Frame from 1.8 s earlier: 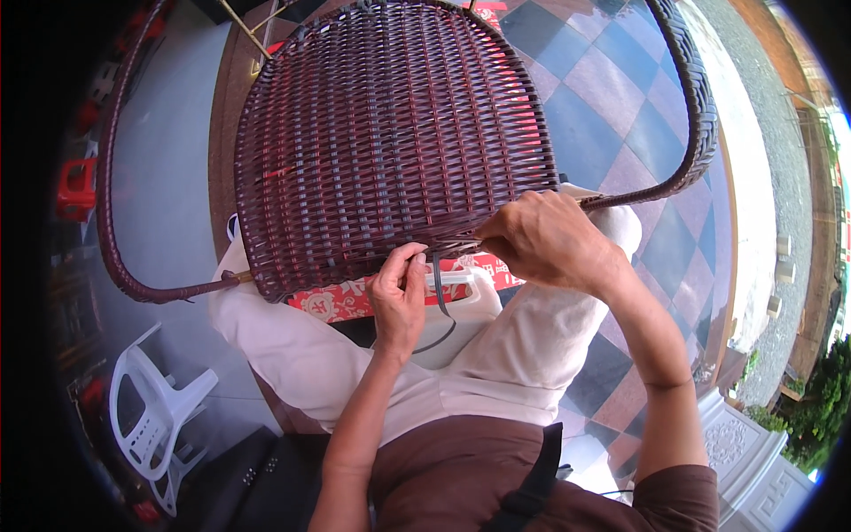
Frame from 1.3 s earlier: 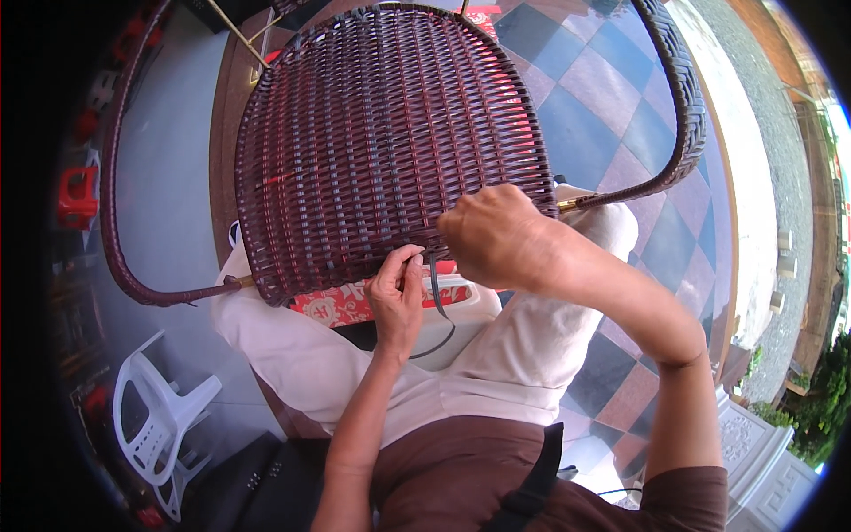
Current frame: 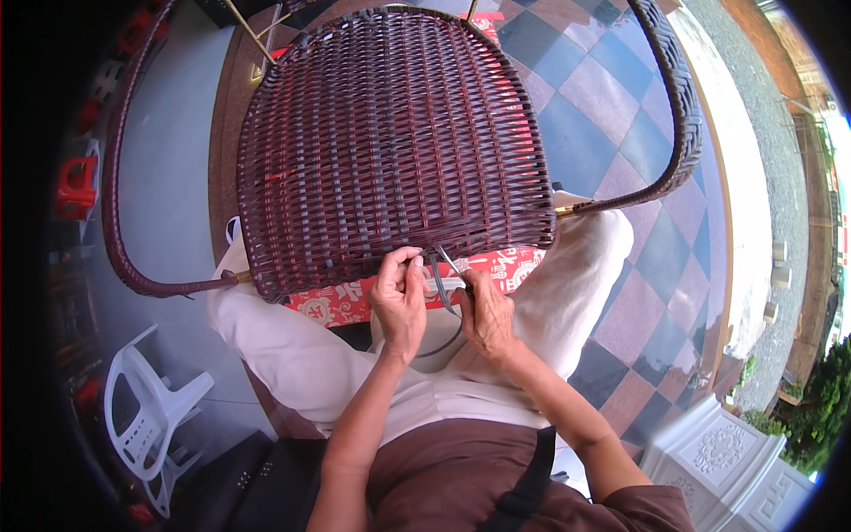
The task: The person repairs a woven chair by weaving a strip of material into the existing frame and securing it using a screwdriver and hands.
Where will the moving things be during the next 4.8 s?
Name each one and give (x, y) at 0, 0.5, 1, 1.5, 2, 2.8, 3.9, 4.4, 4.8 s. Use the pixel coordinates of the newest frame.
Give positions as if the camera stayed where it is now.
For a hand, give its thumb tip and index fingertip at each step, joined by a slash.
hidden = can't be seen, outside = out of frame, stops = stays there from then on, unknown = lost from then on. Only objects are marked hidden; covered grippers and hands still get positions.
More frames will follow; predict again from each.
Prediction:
flathead screwdriver with black and yellow handle: (460, 273) (461, 279) (461, 277) (458, 271) (458, 271) (458, 271) (444, 193) (547, 70) hidden
long dark grey weaving strip: (453, 317) (458, 323) (460, 337) (449, 398) (448, 410) (468, 385) (457, 273) (441, 249) (459, 160)
left hand: (419, 259)/(419, 253) (417, 261)/(419, 255) (416, 259)/(418, 256) (418, 260)/(426, 273) (423, 258)/(430, 271) (423, 248)/(431, 262) (433, 272)/(436, 270) (433, 348)/(441, 351) (431, 286)/(436, 299)
right hand: (460, 293)/(464, 274) (455, 289)/(460, 285) (459, 283)/(463, 280) (458, 281)/(463, 280) (456, 282)/(462, 279) (458, 281)/(465, 278) (444, 210)/(446, 206) (498, 80)/(498, 87) unknown

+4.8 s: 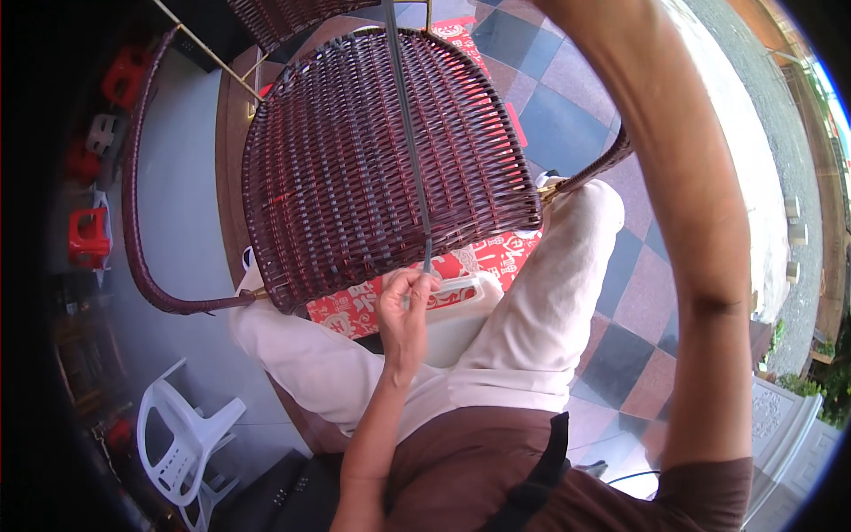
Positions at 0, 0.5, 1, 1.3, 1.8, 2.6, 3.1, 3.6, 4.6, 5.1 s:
flathead screwdriver with black and yellow handle: hidden hidden hidden hidden hidden (402, 289) (411, 351) (463, 378) (477, 269) (421, 244)
long dark grey weaving strip: (412, 153) (368, 121) (359, 115) (361, 121) (308, 178) (310, 357) (333, 358) (417, 356) (357, 317) (404, 343)
left hand: (427, 279)/(435, 291) (418, 241)/(409, 238) (418, 225)/(411, 232) (409, 225)/(405, 232) (318, 213)/(334, 208) (143, 467)/(102, 419) (142, 292)/(153, 279) (392, 247)/(402, 247) (427, 292)/(431, 276) (405, 304)/(422, 303)

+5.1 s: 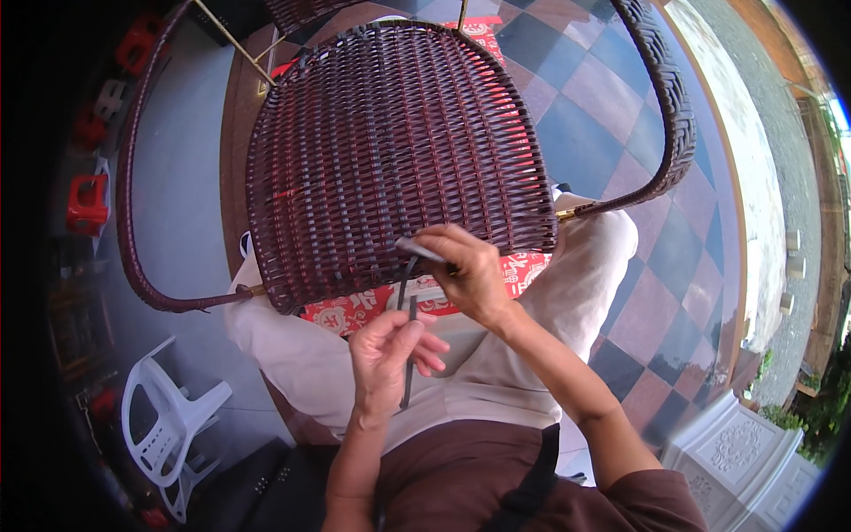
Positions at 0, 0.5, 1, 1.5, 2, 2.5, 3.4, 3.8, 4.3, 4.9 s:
flathead screwdriver with black and yellow handle: (433, 257) (437, 314) (478, 266) (468, 266) (463, 259) (465, 267) stops
long dark grey weaving strip: (408, 359) (451, 393) (442, 323) (464, 360) (462, 372) (466, 370) (439, 379) (439, 393) (462, 395) (457, 410)
left hand: (414, 321)/(430, 320) (421, 248)/(425, 240) (432, 274)/(422, 264) (441, 282)/(426, 265) (442, 284)/(424, 265) (438, 283)/(426, 268) (418, 265)/(413, 245) (434, 262)/(437, 263) (426, 264)/(435, 279) (424, 262)/(433, 283)
right hand: (432, 262)/(419, 241) (442, 308)/(433, 294) (488, 296)/(486, 264) (492, 293)/(479, 265) (488, 278)/(473, 263) (479, 294)/(474, 262) (478, 292)/(470, 264) stops

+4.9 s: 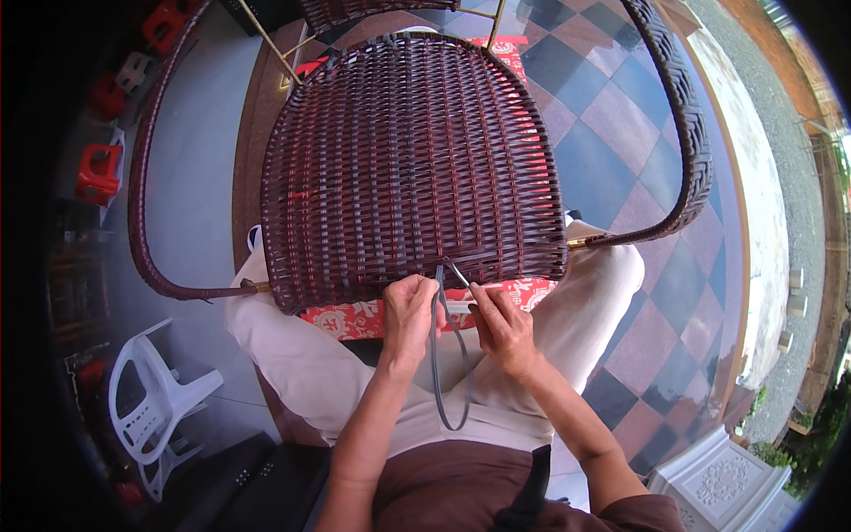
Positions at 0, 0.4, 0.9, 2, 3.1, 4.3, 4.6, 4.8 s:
long dark grey weaving strip: (451, 426) (450, 429) (460, 358) (445, 395) (449, 417) (458, 396) (467, 387) (465, 396)
left hand: (433, 277)/(440, 299) (435, 274)/(440, 298) (430, 276)/(433, 290) (428, 278)/(430, 296) (432, 283)/(436, 283) stops

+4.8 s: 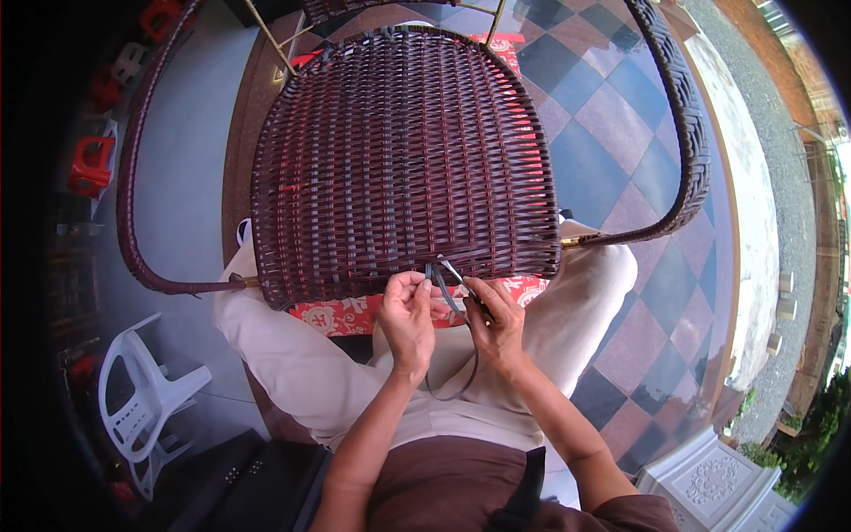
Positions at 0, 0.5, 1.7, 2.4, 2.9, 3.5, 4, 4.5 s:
flathead screwdriver with black and yellow handle: (467, 286) (463, 280) (462, 284) (462, 280) (511, 288) (432, 230) (487, 155) (621, 54)
long dark grey weaving strip: (456, 395) (454, 399) (459, 392) (455, 396) (476, 404) (449, 386) (419, 290) (433, 250)
left hand: (427, 281)/(426, 277) (428, 280)/(425, 275) (423, 281)/(422, 273) (424, 271)/(425, 269) (434, 273)/(421, 260) (429, 278)/(413, 265) (397, 380)/(407, 370) (435, 318)/(436, 321)
right hand: (471, 299)/(469, 277) (474, 303)/(470, 278) (476, 305)/(470, 281) (475, 303)/(469, 278) (509, 308)/(512, 286) (434, 250)/(442, 245) (451, 169)/(456, 177) outside

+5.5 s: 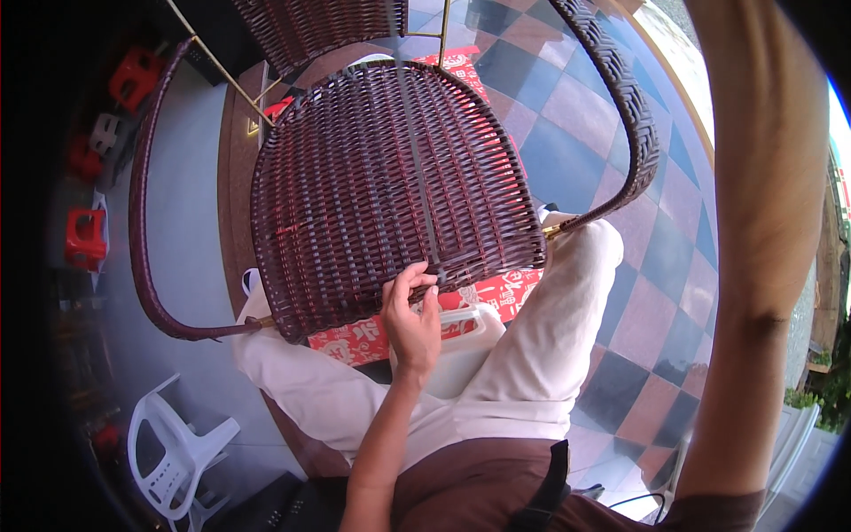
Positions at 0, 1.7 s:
long dark grey weaving strip: (416, 160) (384, 205)
left hand: (429, 289)/(422, 266) (405, 226)/(415, 237)

